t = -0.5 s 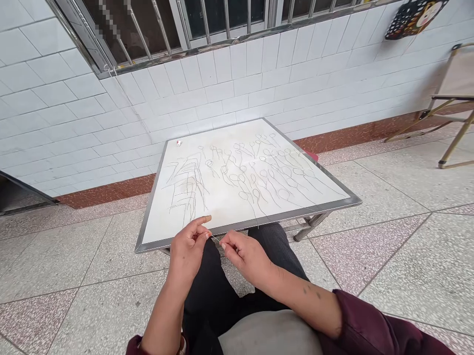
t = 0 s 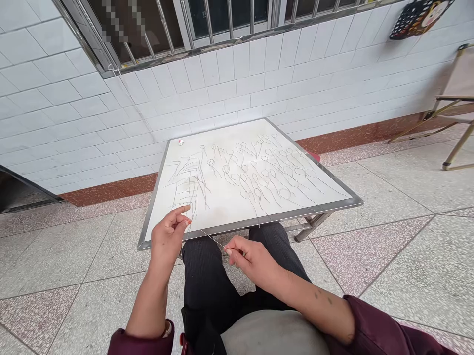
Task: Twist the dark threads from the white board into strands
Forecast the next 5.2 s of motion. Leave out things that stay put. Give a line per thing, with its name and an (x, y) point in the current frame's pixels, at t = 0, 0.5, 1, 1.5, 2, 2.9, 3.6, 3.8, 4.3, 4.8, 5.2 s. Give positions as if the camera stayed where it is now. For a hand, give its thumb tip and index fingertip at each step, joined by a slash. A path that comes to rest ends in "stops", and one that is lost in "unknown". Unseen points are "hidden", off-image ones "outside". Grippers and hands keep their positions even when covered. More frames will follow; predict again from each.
dark thread strand: (208, 235) (209, 235) (196, 218) (191, 220) (187, 213) stops
dark looped thread: (258, 202) (258, 202) (258, 202) (258, 202) (258, 202) (258, 202) (257, 196) (245, 203) (230, 207) (229, 213) (232, 217)
left hand: (190, 219)/(190, 208) (181, 218)/(179, 206) (183, 233)/(182, 229) (189, 238)/(187, 232) (184, 239)/(177, 231) (195, 225)/(181, 215) (191, 216)/(183, 208) (210, 201)/(203, 196) (220, 195)/(214, 189) (226, 209)/(221, 196) (220, 213)/(219, 198)
right hand: (228, 250)/(228, 258) (220, 251)/(224, 255) (201, 226)/(201, 228) (198, 234)/(196, 234) (188, 231)/(186, 230) (247, 201)/(246, 202) (255, 205)/(255, 208) (248, 201)/(248, 203) (239, 211)/(236, 210) (230, 207)/(225, 205) (242, 209)/(233, 211)

